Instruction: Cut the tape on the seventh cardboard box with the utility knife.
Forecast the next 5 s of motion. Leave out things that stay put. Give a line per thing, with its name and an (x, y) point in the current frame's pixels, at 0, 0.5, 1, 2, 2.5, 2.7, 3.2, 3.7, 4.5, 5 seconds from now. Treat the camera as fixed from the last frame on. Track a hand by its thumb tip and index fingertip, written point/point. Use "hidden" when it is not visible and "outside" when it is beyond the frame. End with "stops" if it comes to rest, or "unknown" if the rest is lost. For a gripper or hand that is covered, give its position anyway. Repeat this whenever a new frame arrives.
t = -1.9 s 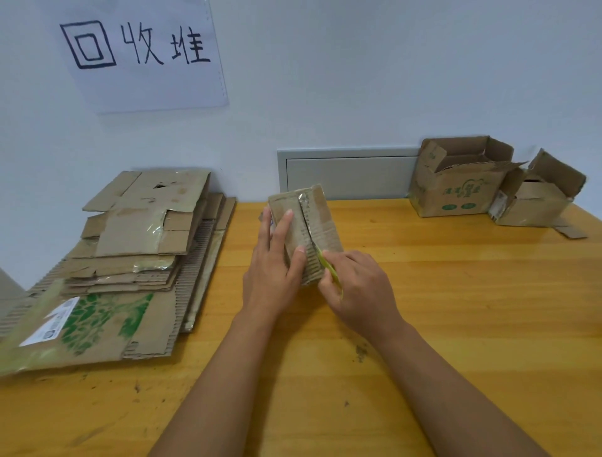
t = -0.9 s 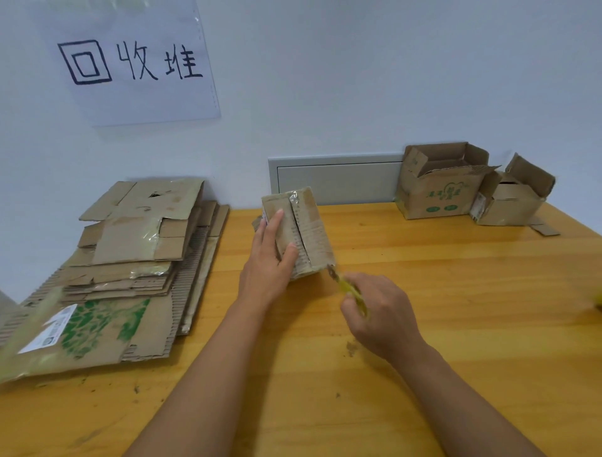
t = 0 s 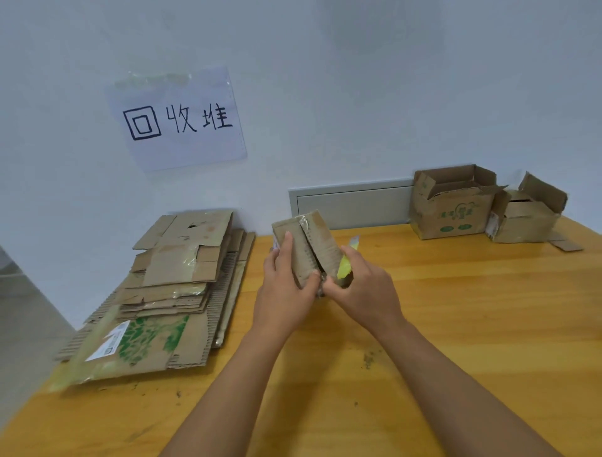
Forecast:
small cardboard box with white shipping label: (307, 250) (308, 322) (315, 328) (309, 321) (309, 321) (309, 319) (309, 320) (307, 319) (310, 311) (309, 311)
yellow utility knife: (346, 262) (349, 260) (358, 276) (373, 287) (372, 274) (374, 269) (378, 268) (360, 275) (382, 294) (380, 296)
left hand: (318, 270)/(286, 230) (328, 283)/(324, 255) (333, 294)/(335, 278) (334, 291)/(342, 276) (334, 284)/(341, 275) (335, 285)/(340, 278) (339, 297)/(331, 304) (357, 325)/(338, 296) (353, 315)/(335, 283) (349, 313)/(334, 281)
right hand: (327, 280)/(342, 247) (331, 289)/(330, 245) (341, 291)/(348, 261) (373, 279)/(367, 273) (370, 267)/(367, 268) (375, 260)/(370, 259) (365, 269)/(363, 256) (344, 288)/(348, 264) (375, 298)/(366, 285) (377, 304)/(367, 299)

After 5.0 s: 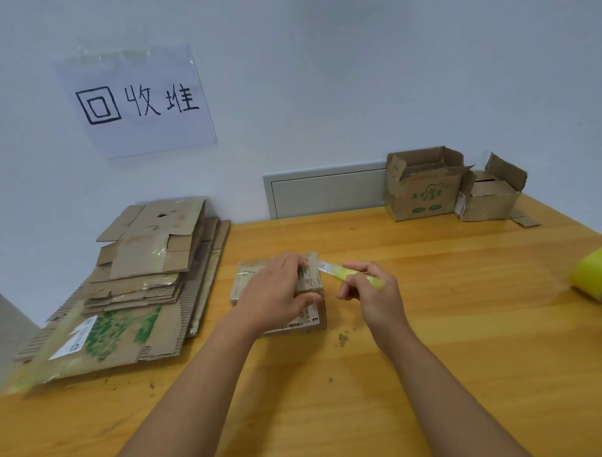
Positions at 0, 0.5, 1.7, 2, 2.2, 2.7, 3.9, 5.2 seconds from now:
yellow utility knife: (351, 275) (373, 266) (320, 271) (332, 266) (329, 267) (360, 251) (331, 268) (358, 263)
left hand: (322, 294)/(307, 263) (325, 294)/(310, 265) (288, 279)/(308, 252) (282, 277)/(301, 256) (291, 279)/(307, 255) (290, 269)/(306, 255) (293, 263)/(303, 253) (316, 299)/(304, 272)
right hand: (349, 283)/(339, 279) (372, 268)/(362, 255) (289, 289)/(322, 254) (306, 277)/(329, 252) (307, 276)/(326, 254) (358, 239)/(355, 263) (332, 256)/(332, 265) (349, 254)/(344, 260)

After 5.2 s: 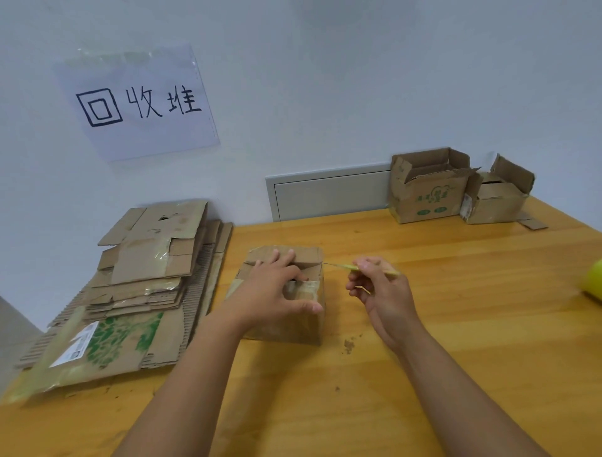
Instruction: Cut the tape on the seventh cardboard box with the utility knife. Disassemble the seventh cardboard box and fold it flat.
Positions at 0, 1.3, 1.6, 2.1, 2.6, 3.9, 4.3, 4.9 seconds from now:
yellow utility knife: (365, 269) (367, 264) (333, 271) (337, 271) (362, 309) hidden hidden (370, 311)
left hand: (322, 306)/(309, 277) (324, 306)/(306, 273) (318, 308)/(302, 280) (282, 308)/(284, 284) (289, 305)/(275, 270) (241, 297)/(247, 270) (256, 305)/(262, 291) (270, 292)/(269, 295)
right hand: (356, 260)/(351, 266) (368, 257)/(359, 247) (318, 276)/(320, 260) (321, 273)/(324, 264) (343, 322)/(362, 303) (324, 281)/(322, 259) (328, 299)/(328, 292) (293, 298)/(295, 275)

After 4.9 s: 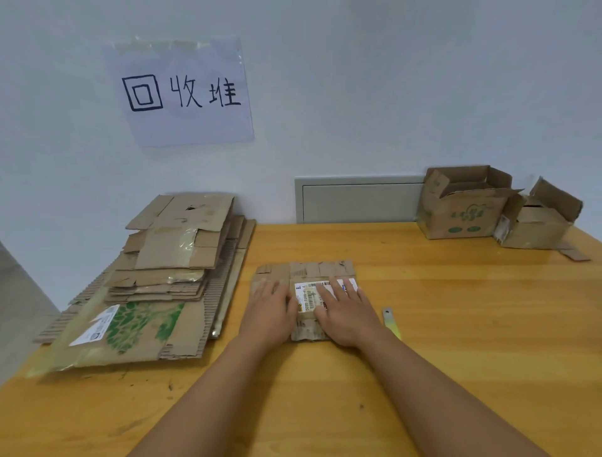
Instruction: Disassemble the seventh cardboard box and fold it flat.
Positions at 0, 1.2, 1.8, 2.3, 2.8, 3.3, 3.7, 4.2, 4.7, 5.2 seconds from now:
small cardboard box with white shipping label: (305, 298) (306, 303) (306, 301) (305, 299) (310, 296) (315, 258) (276, 227) (229, 236) (176, 210) (189, 226)
left hand: (293, 295)/(291, 297) (302, 291)/(302, 275) (308, 303)/(301, 282) (316, 313)/(305, 286) (315, 312)/(306, 278) (264, 275)/(241, 236) (228, 254)/(186, 246) (189, 270)/(172, 236) (124, 221)/(131, 216) (179, 236)/(182, 224)
right hand: (317, 304)/(318, 280) (313, 292)/(322, 271) (319, 299)/(319, 280) (325, 295)/(321, 277) (341, 286)/(361, 274) (360, 248)/(369, 239) (317, 248)/(322, 241) (283, 261)/(291, 225) (208, 227)/(205, 213) (195, 239)/(195, 227)

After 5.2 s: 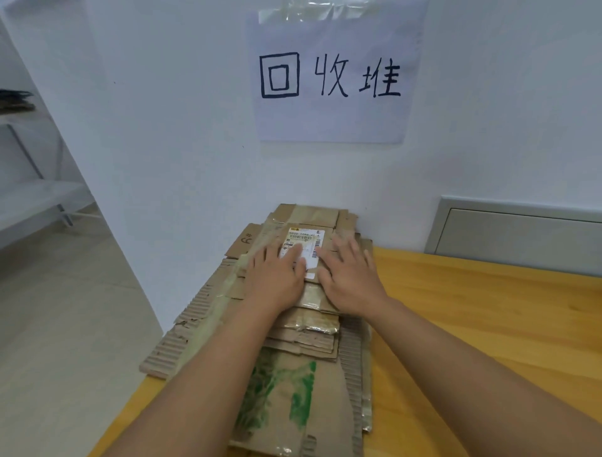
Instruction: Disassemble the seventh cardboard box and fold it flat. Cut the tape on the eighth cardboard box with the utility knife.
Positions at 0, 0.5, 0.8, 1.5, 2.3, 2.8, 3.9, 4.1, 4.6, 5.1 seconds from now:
cardboard box with green print: outside outside outside outside outside (585, 272) (439, 329) (445, 331) (442, 323) (465, 305)
left hand: (299, 257)/(300, 240) (303, 268)/(300, 250) (327, 257)/(324, 234) outside outside outside (501, 422)/(490, 361) (517, 425)/(484, 359) (542, 397)/(504, 343) (561, 359)/(523, 304)
right hand: (320, 265)/(316, 247) (316, 269)/(314, 253) (357, 266)/(358, 240) outside outside outside (594, 436)/outside outside outside outside

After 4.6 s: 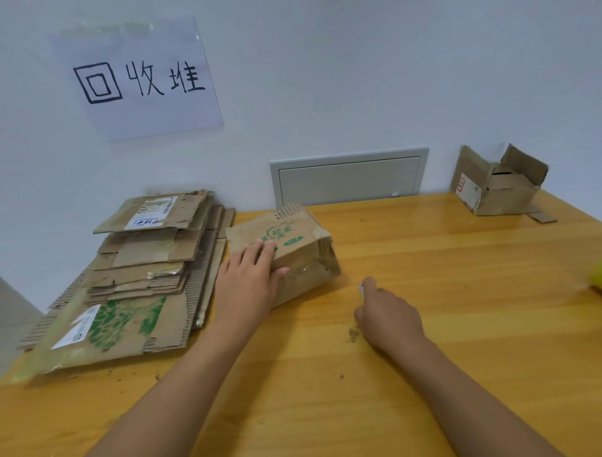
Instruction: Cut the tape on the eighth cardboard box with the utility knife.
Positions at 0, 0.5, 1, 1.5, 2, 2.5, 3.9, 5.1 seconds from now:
yellow utility knife: (363, 296) (338, 198) (317, 201) (310, 227) (299, 240) (300, 243) (330, 268) (335, 247)
cardboard box with green print: (285, 254) (291, 236) (298, 250) (297, 254) (295, 255) (293, 254) (295, 230) (298, 234)
left hand: (284, 267)/(269, 244) (270, 238)/(257, 215) (267, 237)/(230, 202) (268, 224)/(259, 209) (265, 218)/(262, 205) (264, 218)/(260, 208) (293, 244)/(253, 211) (312, 263)/(292, 243)
right hand: (365, 301)/(364, 290) (315, 236)/(343, 188) (305, 231)/(317, 187) (289, 241)/(299, 216) (291, 240)/(291, 214) (293, 240)/(289, 216) (322, 272)/(315, 251) (326, 250)/(315, 241)

